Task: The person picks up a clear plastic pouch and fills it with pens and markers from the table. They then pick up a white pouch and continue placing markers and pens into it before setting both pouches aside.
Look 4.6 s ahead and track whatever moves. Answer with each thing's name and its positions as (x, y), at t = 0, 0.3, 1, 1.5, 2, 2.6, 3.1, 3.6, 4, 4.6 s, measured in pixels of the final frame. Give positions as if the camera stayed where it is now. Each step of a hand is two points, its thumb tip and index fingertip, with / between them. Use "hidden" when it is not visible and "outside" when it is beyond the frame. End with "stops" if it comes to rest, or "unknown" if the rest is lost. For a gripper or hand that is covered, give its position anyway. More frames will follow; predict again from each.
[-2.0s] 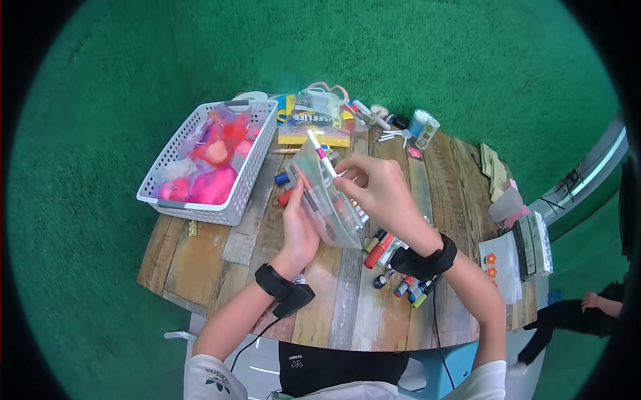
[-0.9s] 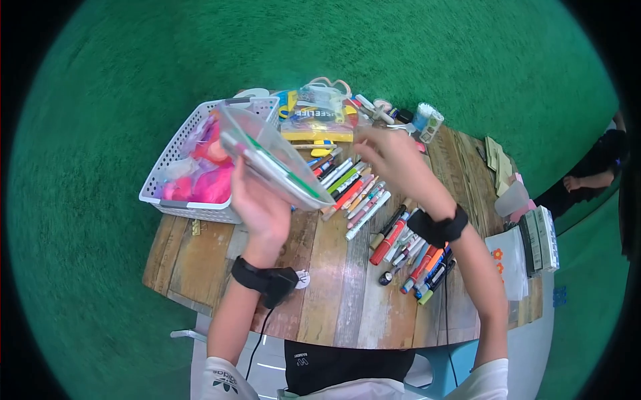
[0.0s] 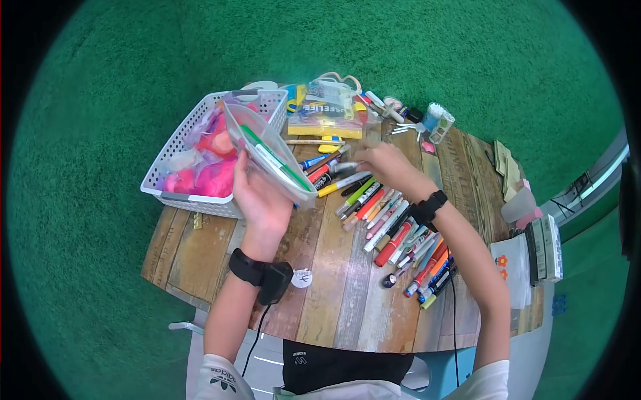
clear plastic pouch: (268, 155) (292, 163) (316, 178) (333, 183) (335, 187) (323, 178) (328, 180) (319, 174) stops
white pen with magenta band: hidden hidden (313, 175) (329, 176) (332, 177) (320, 173) (324, 176) (312, 175) stops
silver-gray pen: (346, 167) (373, 127) (333, 169) hidden hidden hidden hidden hidden hidden hidden
left hand: (241, 153)/(269, 145) (257, 155)/(280, 143) (296, 171)/(312, 158) (332, 180)/(330, 165) (325, 178)/(329, 166) (315, 173)/(324, 163) (323, 174)/(329, 164) (306, 164)/(316, 159) (307, 165)/(317, 156) unknown
right hand: (362, 172)/(356, 165) (372, 136)/(371, 125) (345, 184)/(347, 178) (356, 181)/(355, 175) (358, 186)/(356, 184) (355, 201)/(354, 188) (362, 202)/(360, 192) (398, 340)/(367, 346) (526, 365)/outside (517, 371)/outside

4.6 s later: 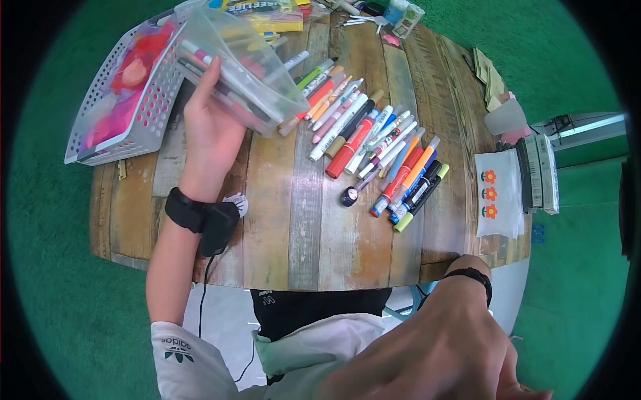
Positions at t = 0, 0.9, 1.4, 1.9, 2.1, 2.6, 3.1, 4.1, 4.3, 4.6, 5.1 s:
clear plastic pouch: (235, 69) (238, 73) (240, 70) (246, 71) (245, 70) (246, 71) (286, 95) (315, 111) (278, 138) (266, 220) (269, 229)
white pen with purple band: (388, 150) (388, 150) (388, 150) (388, 150) (387, 124) (387, 132) (339, 28) (328, 120) (291, 165) (279, 244) (281, 247)
right hand: outside outside/(385, 376) (419, 127)/(430, 148) (407, 139)/(405, 135) (408, 144)/(401, 137) (410, 139)/(403, 132) (340, 95)/(340, 78) (398, 95)/(399, 71) (488, 134)/(488, 129) (446, 180)/(441, 165) (435, 158)/(432, 155)

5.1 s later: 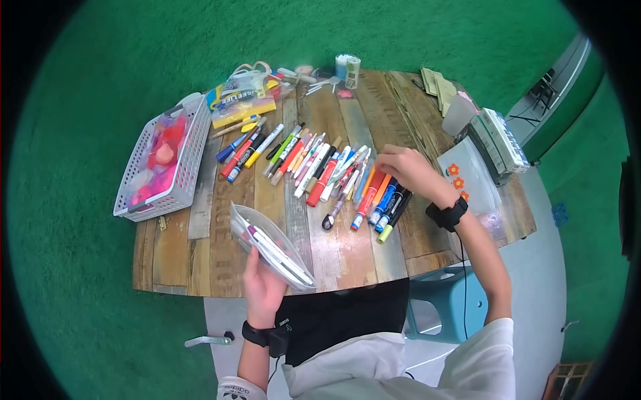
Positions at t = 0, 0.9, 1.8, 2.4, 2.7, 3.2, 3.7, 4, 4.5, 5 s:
clear plastic pouch: (271, 248) (271, 248) (275, 242) (289, 242) (293, 244) (289, 243) (284, 242) (287, 243) (288, 241) (284, 239)
white pen with purple band: (277, 253) (277, 255) (280, 245) (283, 240) (291, 247) (286, 245) hidden hidden hidden hidden
pair of orange markers: (377, 188) (386, 167) (356, 158) (304, 212) (316, 184) (309, 232) (300, 241) (300, 242) (292, 247) (289, 241)
left hand: (247, 248)/(261, 235) (248, 251)/(262, 237) (256, 246)/(270, 231) (272, 245)/(279, 225) (277, 248)/(280, 229) (274, 252)/(274, 229) (289, 254)/(276, 230) (291, 253)/(277, 229) (267, 253)/(276, 226) (277, 248)/(275, 227)
right hand: (384, 169)/(382, 168) (399, 168)/(394, 159) (363, 173)/(367, 158) (301, 223)/(309, 214) (311, 197)/(317, 189) (320, 245)/(321, 230) (311, 242)/(312, 231) (316, 244)/(315, 230) (322, 250)/(307, 224) (312, 240)/(304, 218)

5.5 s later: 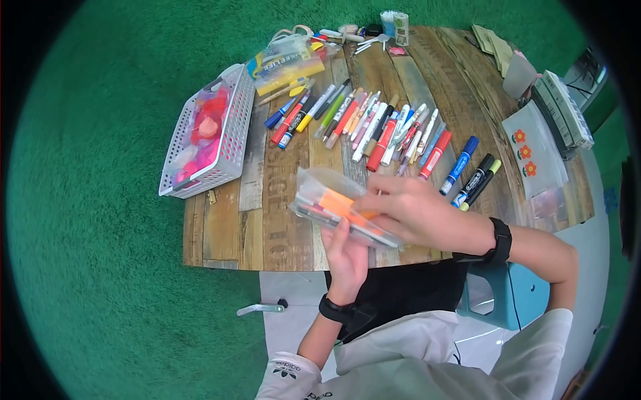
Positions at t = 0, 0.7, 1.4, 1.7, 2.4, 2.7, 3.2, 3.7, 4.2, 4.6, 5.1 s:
clear plastic pouch: (339, 210) (316, 212) (317, 220) (317, 220) (319, 216) (327, 213) (320, 216) (327, 215) stops
pair of orange markers: (343, 208) (317, 214) (318, 222) (319, 223) (324, 221) (326, 218) (326, 222) (331, 220) (326, 220) stops
light blue pen: (432, 145) (432, 145) (432, 145) (422, 139) (364, 96) (293, 186) (295, 191) (316, 193) (322, 204) (315, 203) (314, 200)
light orange patterned pencil-shaped pen: (357, 114) (357, 114) (357, 114) (357, 114) (357, 114) (357, 114) (357, 114) (357, 114) (357, 114) (357, 114) (334, 92)
left hand: (341, 219)/(335, 196) (299, 222)/(302, 200) (295, 227)/(308, 205) (300, 230)/(308, 205) (305, 229)/(311, 208) (307, 224)/(308, 200) (309, 227)/(316, 202) (311, 225)/(316, 201) (306, 226)/(314, 202) stops
right hand: (377, 224)/(369, 213) (436, 135)/(435, 131) (435, 127)/(429, 125) (453, 128)/(445, 122) (438, 118)/(432, 104) (380, 217)/(361, 196) (365, 221)/(344, 207) (354, 219)/(335, 190) (355, 146)/(365, 143) (360, 106)/(358, 106) (347, 95)/(345, 90)

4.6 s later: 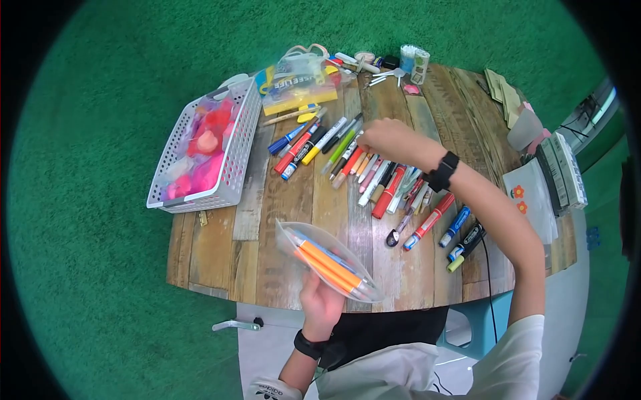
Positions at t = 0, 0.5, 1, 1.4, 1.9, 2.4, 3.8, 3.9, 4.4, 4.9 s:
clear plastic pouch: (327, 262) (327, 262) (328, 260) (320, 257) (326, 258) (327, 257) (323, 258) (319, 259) (319, 250) (322, 254)
pair of orange markers: (329, 268) (329, 267) (330, 265) (330, 266) (331, 265) (328, 265) (328, 265) (327, 263) (320, 251) hidden
light orange patterned pencil-shaped pen: (363, 165) (352, 132) (333, 248) (325, 249) (326, 245) (338, 256) (316, 235) (319, 243) (315, 230) (312, 230)
white pen with teal pattern: (370, 167) (370, 167) (370, 167) (370, 167) (370, 167) (370, 167) (332, 263) (336, 272) (319, 254) (330, 266)
left hand: (309, 272)/(316, 245) (308, 271)/(317, 245) (310, 269)/(315, 241) (316, 270)/(315, 241) (315, 270)/(319, 242) (312, 272)/(319, 242) (321, 271)/(321, 238) (325, 273)/(323, 239) (315, 268)/(321, 238) (324, 265)/(318, 234)
right hand: (373, 147)/(371, 147) (364, 136)/(364, 131) (351, 259)/(351, 247) (351, 264)/(346, 247) (339, 255)/(349, 242) (370, 124)/(362, 123) (338, 264)/(334, 248) (335, 263)/(334, 251) (342, 256)/(346, 249) (340, 254)/(337, 245)

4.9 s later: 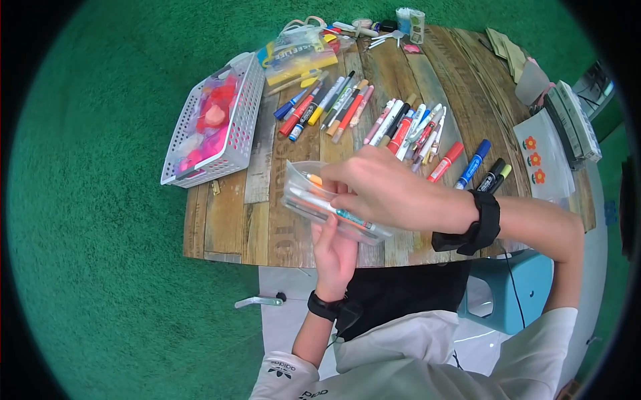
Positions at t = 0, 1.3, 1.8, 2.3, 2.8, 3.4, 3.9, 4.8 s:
clear plastic pouch: (329, 204) (323, 209) (333, 206) (327, 210) (333, 217) (341, 219) (344, 222) (339, 204)
pair of orange markers: hidden (326, 206) (331, 202) (330, 208) (335, 216) (341, 220) (345, 221) (343, 205)
light orange patterned pencil-shaped pen: (317, 181) (333, 199) (338, 196) (333, 201) (336, 207) (344, 213) (348, 213) (346, 199)
white pen with teal pattern: (332, 208) (330, 221) (336, 215) (333, 221) (332, 226) (338, 231) (342, 231) (342, 214)
lime green pen: (340, 100) (340, 100) (340, 100) (340, 100) (340, 100) (340, 100) (335, 107) (303, 148)
left hand: (330, 214)/(325, 185) (311, 225)/(319, 192) (315, 224)/(322, 189) (321, 222)/(322, 190) (304, 221)/(321, 193) (305, 224)/(328, 202) (305, 224)/(330, 203) (302, 218)/(321, 193)
right hand: (342, 196)/(339, 188) (358, 214)/(327, 199) (353, 227)/(343, 188) (349, 227)/(340, 193) (346, 220)/(345, 192) (344, 92)/(340, 93) (347, 89)/(339, 87) (327, 167)/(321, 151)

